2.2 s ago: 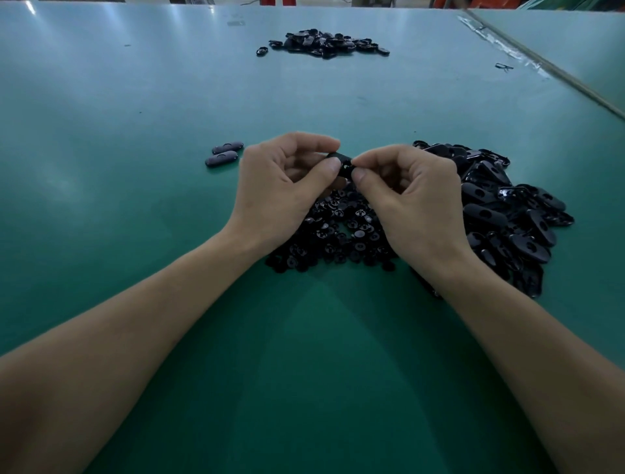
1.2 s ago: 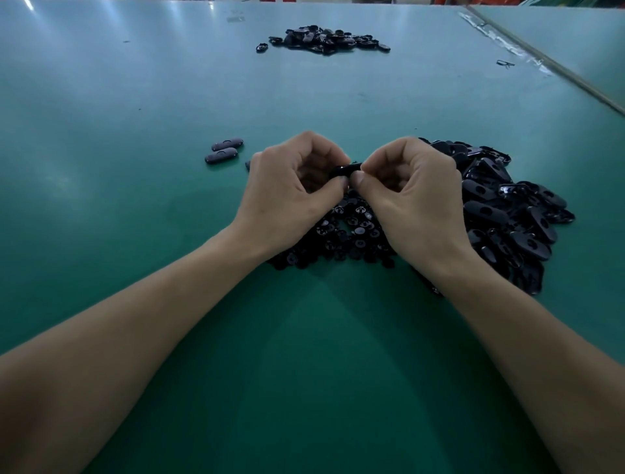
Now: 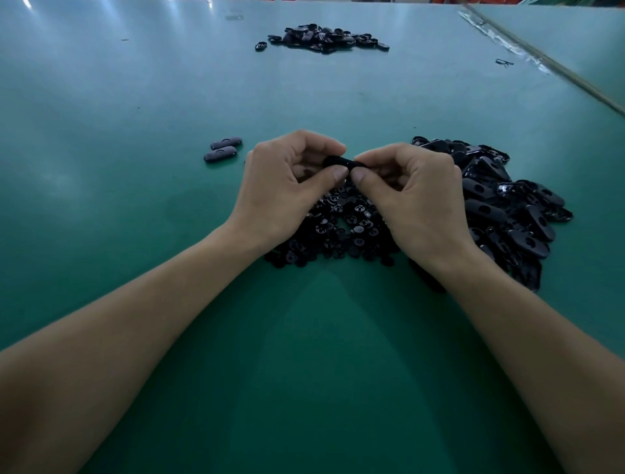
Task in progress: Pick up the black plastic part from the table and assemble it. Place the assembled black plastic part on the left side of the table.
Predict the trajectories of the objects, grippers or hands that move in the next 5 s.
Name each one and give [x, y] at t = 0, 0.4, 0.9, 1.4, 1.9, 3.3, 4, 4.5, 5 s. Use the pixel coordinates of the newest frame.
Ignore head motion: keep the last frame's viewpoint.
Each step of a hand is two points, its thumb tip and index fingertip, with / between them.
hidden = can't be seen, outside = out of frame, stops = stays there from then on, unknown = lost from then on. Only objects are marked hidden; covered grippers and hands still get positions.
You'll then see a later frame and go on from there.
black oval plastic shell: [344, 163] [344, 164] [342, 168] [276, 149] [262, 159] hidden hidden hidden hidden
black oval plastic shell: hidden hidden hidden hidden hidden [340, 161] [319, 152] [314, 146] [315, 156]
left hand: [342, 171]/[344, 148] [342, 171]/[344, 148] [341, 172]/[343, 155] [277, 140]/[282, 131] [261, 146]/[245, 128] [342, 158]/[345, 138] [322, 153]/[336, 130] [322, 148]/[320, 124] [315, 138]/[315, 124]
right hand: [354, 169]/[352, 161] [356, 165]/[354, 163] [355, 166]/[348, 160] [395, 184]/[403, 183] [387, 179]/[396, 180] [361, 163]/[360, 154] [357, 176]/[360, 166] [355, 186]/[357, 193] [353, 174]/[348, 180]

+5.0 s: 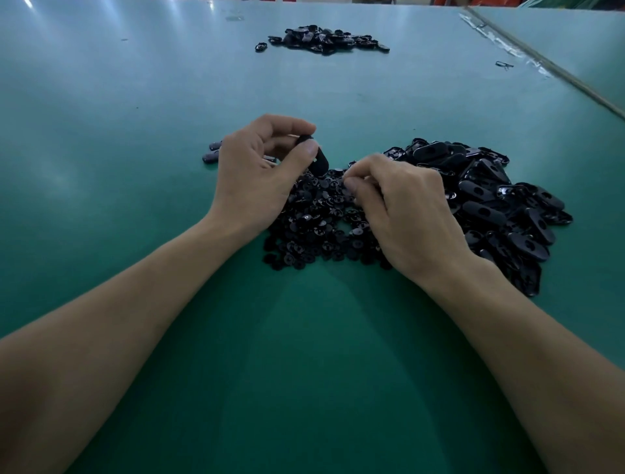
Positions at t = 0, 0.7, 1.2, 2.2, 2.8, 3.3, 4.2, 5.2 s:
black oval plastic shell: [313, 156] [338, 155] [342, 165] [328, 165] [338, 168] [339, 171] [343, 176] [250, 156]
left hand: [313, 139]/[314, 125] [329, 147]/[326, 139] [335, 164]/[340, 148] [336, 169]/[339, 151] [341, 176]/[340, 154] [340, 181]/[339, 163] [336, 175]/[337, 164] [266, 150]/[255, 138]
right hand: [352, 175]/[347, 181] [359, 160]/[353, 155] [353, 167]/[354, 159] [352, 176]/[339, 162] [349, 175]/[348, 165] [349, 176]/[345, 168] [360, 167]/[346, 164] [411, 182]/[383, 154]

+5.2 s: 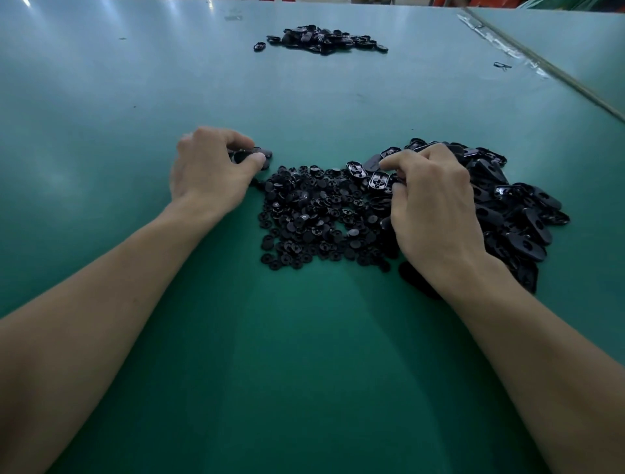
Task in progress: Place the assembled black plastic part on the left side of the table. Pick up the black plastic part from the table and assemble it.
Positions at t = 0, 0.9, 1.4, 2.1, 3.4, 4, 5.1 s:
black oval plastic shell: hidden [349, 174] [341, 166] [319, 167] [336, 159] [343, 168] [339, 171]
left hand: [264, 150]/[254, 138] [331, 156]/[339, 154] [325, 154]/[336, 142] [325, 144]/[320, 143] [337, 176]/[335, 147] [339, 181]/[347, 158] [339, 180]/[343, 165]
right hand: [409, 183]/[381, 154] [345, 183]/[353, 162] [354, 177]/[356, 150] [333, 200]/[340, 192] [358, 163]/[352, 153] [356, 169]/[356, 163] [354, 173]/[351, 166]

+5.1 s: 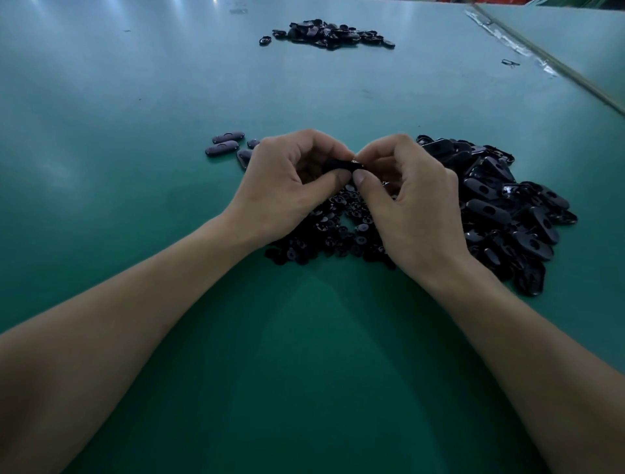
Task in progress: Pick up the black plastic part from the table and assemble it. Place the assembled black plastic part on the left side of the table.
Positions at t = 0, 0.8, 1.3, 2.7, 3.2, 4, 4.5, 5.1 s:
black oval plastic shell: [345, 166] [344, 168] [342, 171] [267, 148] hidden hidden hidden hidden
black oval plastic shell: hidden hidden hidden hidden [365, 171] [341, 171] [330, 156] [328, 157]
left hand: [344, 175]/[348, 159] [343, 179]/[348, 158] [343, 178]/[350, 163] [288, 135]/[287, 136] [336, 144]/[327, 151] [331, 158]/[342, 141] [320, 149]/[323, 141] [321, 147]/[324, 138]
right hand: [360, 168]/[357, 160] [357, 172]/[347, 167] [359, 170]/[348, 158] [381, 182]/[385, 186] [383, 174]/[378, 170] [354, 173]/[349, 167] [338, 192]/[345, 180] [345, 191]/[341, 189]

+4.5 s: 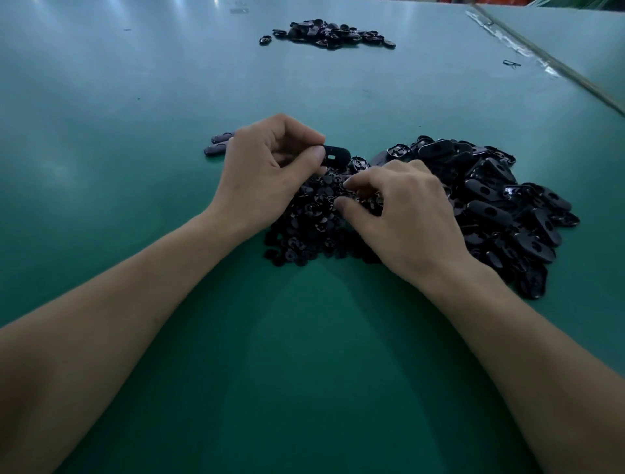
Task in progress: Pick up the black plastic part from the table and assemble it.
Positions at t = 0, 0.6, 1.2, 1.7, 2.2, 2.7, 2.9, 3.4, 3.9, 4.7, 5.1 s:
black oval plastic shell: [330, 156] [328, 157] [329, 160] [332, 162] [338, 166] [341, 171] [346, 170] [343, 174] [339, 168] [342, 169] [338, 172]
left hand: [321, 149]/[323, 141] [322, 147]/[324, 138] [323, 152]/[325, 143] [322, 155]/[326, 147] [330, 168]/[338, 151] [336, 175]/[343, 159] [338, 179]/[347, 163] [342, 178]/[346, 161] [341, 172]/[347, 152] [339, 181]/[343, 161] [339, 182]/[338, 167]
right hand: [339, 192]/[346, 180] [346, 192]/[341, 190] [341, 199]/[343, 200] [354, 192]/[351, 189] [353, 176]/[347, 170] [355, 173]/[347, 166] [354, 172]/[364, 168] [354, 180]/[364, 182] [350, 174]/[347, 153] [353, 174]/[352, 169] [352, 177]/[345, 169]

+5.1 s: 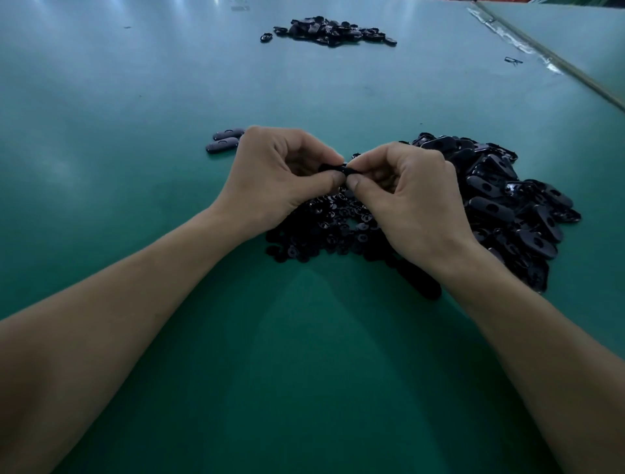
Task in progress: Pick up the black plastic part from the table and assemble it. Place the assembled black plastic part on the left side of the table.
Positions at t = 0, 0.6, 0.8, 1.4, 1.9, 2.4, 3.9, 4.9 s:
black oval plastic shell: [339, 169] [263, 137] [256, 144] [245, 149] [236, 154] stops
left hand: [340, 179]/[339, 164] [263, 119]/[263, 120] [260, 132]/[253, 134] [302, 107]/[298, 137] [338, 148]/[343, 146] [343, 151]/[341, 125] [325, 151]/[327, 139] [338, 170]/[344, 152]
right hand: [353, 174]/[346, 166] [367, 156]/[357, 143] [359, 156]/[364, 157] [351, 137]/[343, 143] [355, 151]/[353, 148] [353, 172]/[347, 159] [357, 161]/[353, 154] [351, 165]/[351, 161]

